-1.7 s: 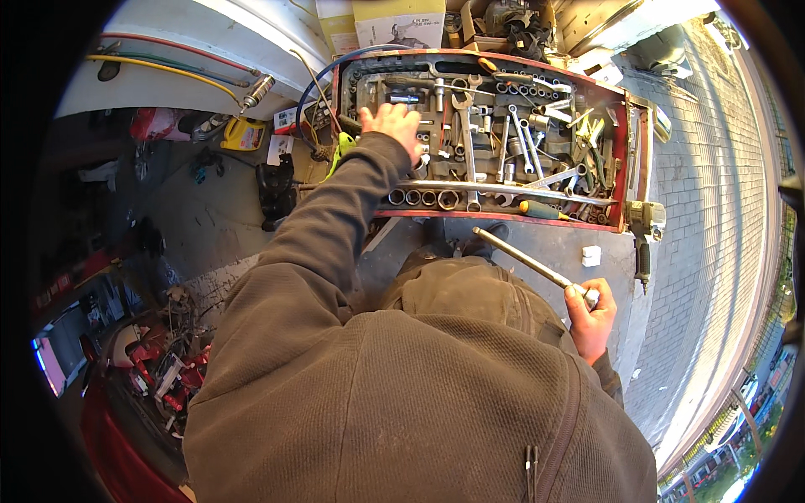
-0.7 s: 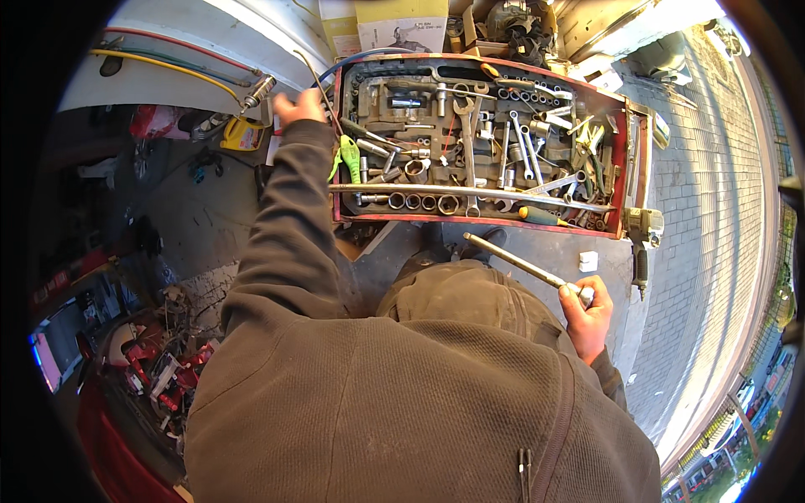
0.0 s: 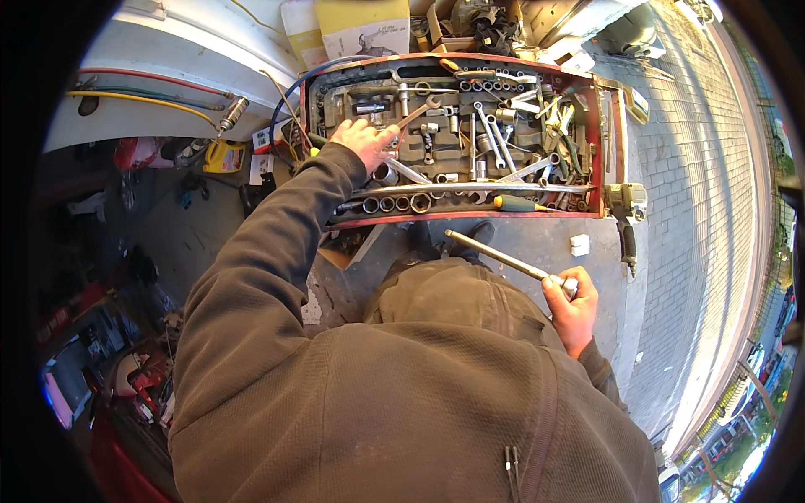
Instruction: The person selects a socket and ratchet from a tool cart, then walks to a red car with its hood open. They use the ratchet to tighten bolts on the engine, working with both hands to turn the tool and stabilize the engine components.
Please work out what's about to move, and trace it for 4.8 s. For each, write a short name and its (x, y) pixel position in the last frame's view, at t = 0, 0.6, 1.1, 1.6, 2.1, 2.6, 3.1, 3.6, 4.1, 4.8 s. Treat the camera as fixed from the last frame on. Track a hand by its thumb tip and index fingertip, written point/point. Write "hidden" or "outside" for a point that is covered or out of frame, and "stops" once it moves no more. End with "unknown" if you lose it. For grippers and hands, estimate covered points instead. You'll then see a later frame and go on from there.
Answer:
ratchet wrench with dark grip: (570, 288) (578, 296) (573, 286) (574, 292) (573, 292) (565, 290) (583, 282) (607, 280) (615, 269) (615, 272)
long socket extension bar: (501, 257) (515, 261) (505, 254) (509, 259) (512, 257) (509, 256) (532, 248) (569, 250) (577, 243) (586, 255)
long steel pry bar: (447, 187) (447, 187) (438, 187) (416, 168) (434, 172) (416, 134) (402, 141) stops
large silver combination wrench: (405, 170) (388, 125) stops
yellow-handled pliers: (556, 116) (556, 116) (556, 116) (556, 116) (556, 116) (556, 116) (556, 116) (554, 112) (563, 137) (585, 162)
dark green-handled pliers: hidden hidden hidden hidden (566, 150) (566, 150) (566, 150) (564, 158) (562, 165) (577, 200)
left hand: (389, 157)/(394, 133) (364, 136)/(367, 120) (447, 194)/(439, 178) (414, 177)/(406, 168) (383, 184)/(376, 173) (387, 158)/(376, 156) (514, 156)/(507, 128) (559, 156)/(546, 117) (544, 182)/(540, 151) (572, 220)/(569, 179)
right hand: (546, 281)/(555, 287) (556, 287)/(565, 294) (550, 279)/(559, 285) (551, 285)/(560, 291) (548, 284)/(559, 292) (543, 281)/(553, 289) (563, 274)/(571, 281) (591, 271)/(598, 278) (599, 262)/(605, 268) (598, 266)/(607, 271)

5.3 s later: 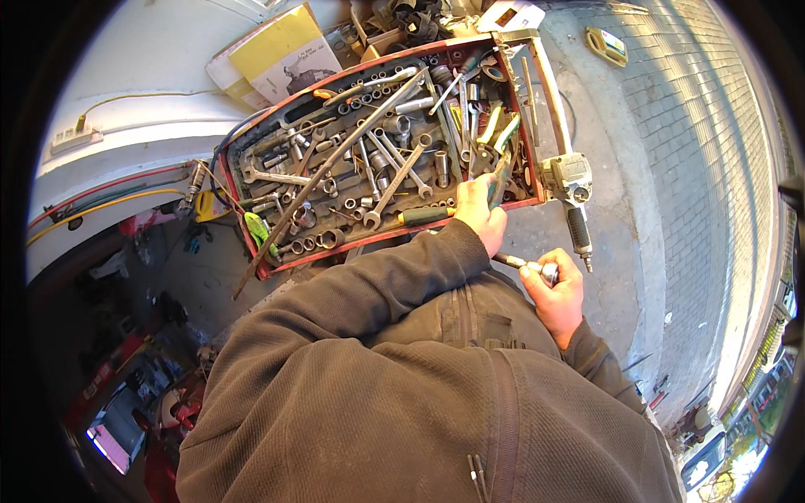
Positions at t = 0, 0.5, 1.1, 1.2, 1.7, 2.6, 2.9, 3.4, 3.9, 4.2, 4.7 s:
ratchet wrench with dark grip: (548, 273) (539, 278) (519, 294) (518, 297) (526, 315) (556, 321) (543, 338) (561, 435) (547, 466) (554, 469) (607, 438)
long socket extension bar: (508, 260) (491, 260) (456, 267) (455, 268) (463, 277) (497, 279) (489, 286) (544, 344) (559, 415) (571, 425) (592, 386)
silver combination wrench: (398, 180) (398, 180) (428, 170) (438, 167) (475, 192) stops
dark green-handled pliers: (499, 179) (457, 133) stops
small chrome socket: hidden hidden hidden hidden hidden hidden hidden (531, 279) (593, 390) (605, 402) hidden
left hand: (495, 212)/(489, 177) (491, 213)/(489, 186) (409, 190)/(402, 183) (420, 188)/(414, 183) (399, 160)/(405, 140) (394, 134)/(404, 126) (412, 139)/(410, 133) (535, 263)/(546, 262) (600, 390)/(602, 386) (608, 404)/(608, 400) (585, 366)/(592, 356)
right hand: (523, 270)/(538, 274) (513, 275)/(527, 279) (490, 289)/(506, 294) (490, 292)/(506, 297) (499, 306)/(513, 312) (534, 312)/(546, 319) (525, 325)/(534, 334) (560, 424)/(557, 419) (552, 461)/(548, 459) (560, 465)/(553, 464) (607, 429)/(602, 429)

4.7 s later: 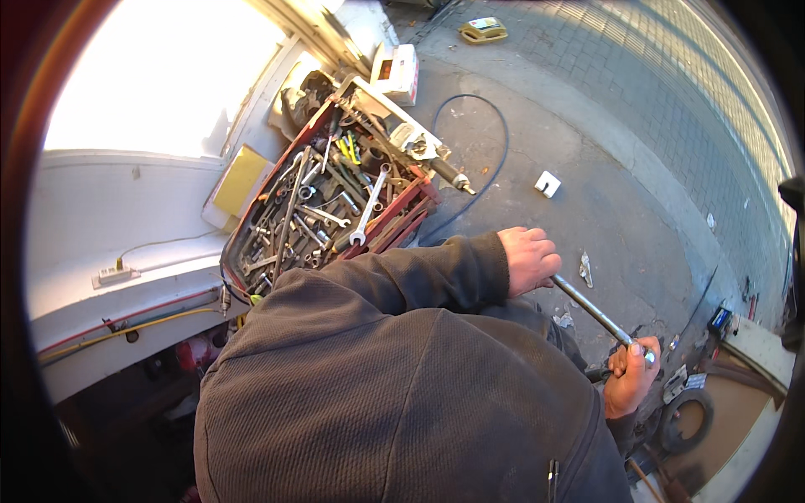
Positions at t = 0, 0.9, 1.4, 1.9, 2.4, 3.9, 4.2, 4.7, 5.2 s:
ratchet wrench with dark grip: (646, 357) (429, 215) (401, 229) (437, 240) (444, 242) (468, 268) (475, 272) (500, 293) (513, 317)
long socket extension bar: (589, 308) (403, 252) (319, 249) (314, 253) (314, 253) hidden hidden hidden hidden
left hand: (545, 285)/(543, 269) (366, 275)/(349, 267) (307, 268)/(297, 271) (364, 203)/(358, 200) (400, 167)/(395, 171) (400, 168)/(399, 171) (394, 175)/(391, 171) (374, 160)/(368, 156) (364, 156)/(361, 150)
right hand: (637, 346)/(634, 350) (429, 191)/(421, 197) (398, 208)/(395, 218) (438, 219)/(431, 227) (448, 222)/(439, 229) (478, 249)/(463, 251) (488, 255)/(471, 255) (518, 279)/(499, 273) (527, 313)/(512, 303)

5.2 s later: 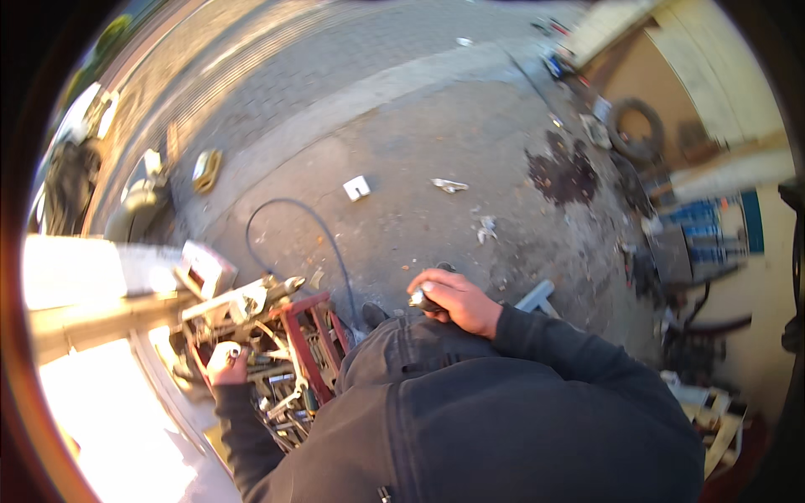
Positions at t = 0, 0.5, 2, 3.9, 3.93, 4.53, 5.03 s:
ratchet wrench with dark grip: (421, 299) (556, 222) (712, 277) (697, 441) (695, 441) (692, 444) (694, 436)
short extension with socket: (233, 353) (533, 224) (709, 254) (696, 432) (695, 433) (692, 438) hidden
left hand: (244, 350)/(239, 350) (526, 243)/(528, 224) (708, 244)/(716, 246) (712, 421)/(709, 423) (710, 428)/(706, 428) (689, 446)/(684, 446) (690, 438)/(683, 448)
right hand: (423, 284)/(409, 293) (565, 218)/(554, 216) (711, 271)/(710, 272) (698, 436)/(695, 442) (696, 436)/(694, 443) (698, 433)/(697, 443) (702, 424)/(698, 429)

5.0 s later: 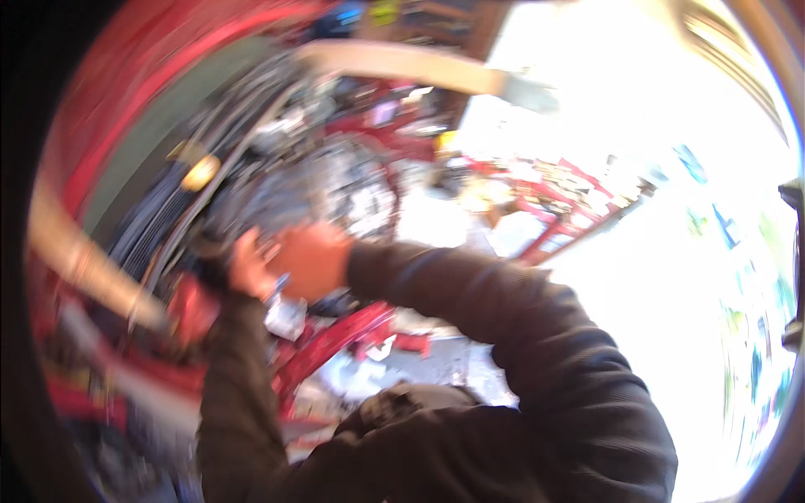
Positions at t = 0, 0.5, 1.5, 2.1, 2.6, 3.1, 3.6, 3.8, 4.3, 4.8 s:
ratchet wrench with dark grip: (272, 251) hidden hidden hidden (297, 242) (287, 212) (282, 232) (285, 216) (280, 234) (305, 259)
left hand: (268, 250)/(264, 224) (235, 214)/(249, 211) (284, 195)/(298, 194) (260, 205)/(277, 203) (266, 215)/(279, 228) (268, 213)/(284, 218) (266, 216)/(281, 221) (269, 216)/(287, 220) (273, 217)/(282, 216) (277, 221)/(284, 213)
right hand: (290, 289)/(296, 269) (273, 272)/(274, 255) (269, 248)/(268, 229) (280, 265)/(277, 240) (313, 252)/(310, 244) (306, 243)/(307, 225) (303, 247)/(307, 232) (308, 223)/(301, 209) (304, 257)/(301, 250) (293, 246)/(293, 243)

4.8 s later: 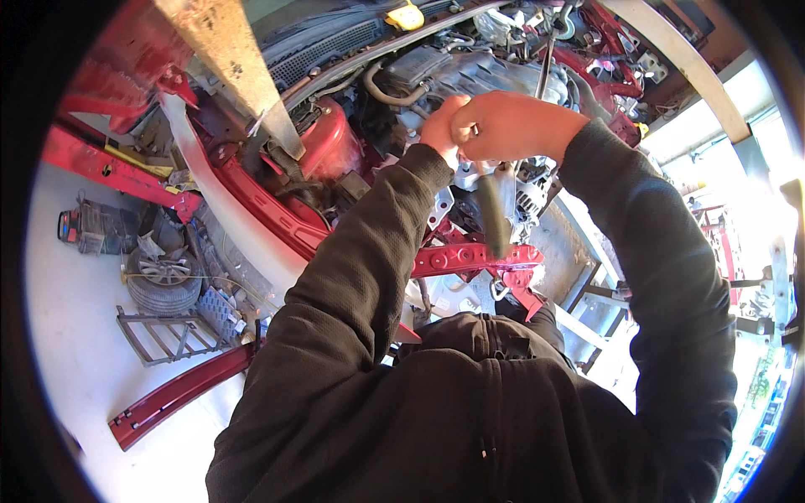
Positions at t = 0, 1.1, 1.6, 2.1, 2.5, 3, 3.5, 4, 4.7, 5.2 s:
ratchet wrench with dark grip: (482, 163) (483, 112) (469, 114) (489, 121) (469, 116) (466, 106) (466, 108) (464, 108) (401, 88) (407, 89)
short extension with socket: hidden (467, 147) (463, 145) (464, 147) (465, 147) (464, 148) (464, 147) (464, 149) (411, 120) (405, 106)
left hand: (467, 108)/(477, 105) (447, 183)/(415, 140) (446, 185)/(414, 141) (448, 184)/(416, 139) (445, 183)/(414, 138) (423, 141)/(404, 132) (417, 131)/(405, 129) (420, 135)/(405, 131) (421, 143)/(410, 134) (420, 114)/(408, 123)
right hand: (482, 144)/(481, 141) (468, 125)/(484, 106) (468, 131)/(465, 112) (467, 128)/(475, 109) (473, 131)/(470, 111) (459, 124)/(462, 100) (459, 123)/(460, 100) (457, 125)/(464, 104) (401, 102)/(406, 80) (418, 111)/(408, 88)

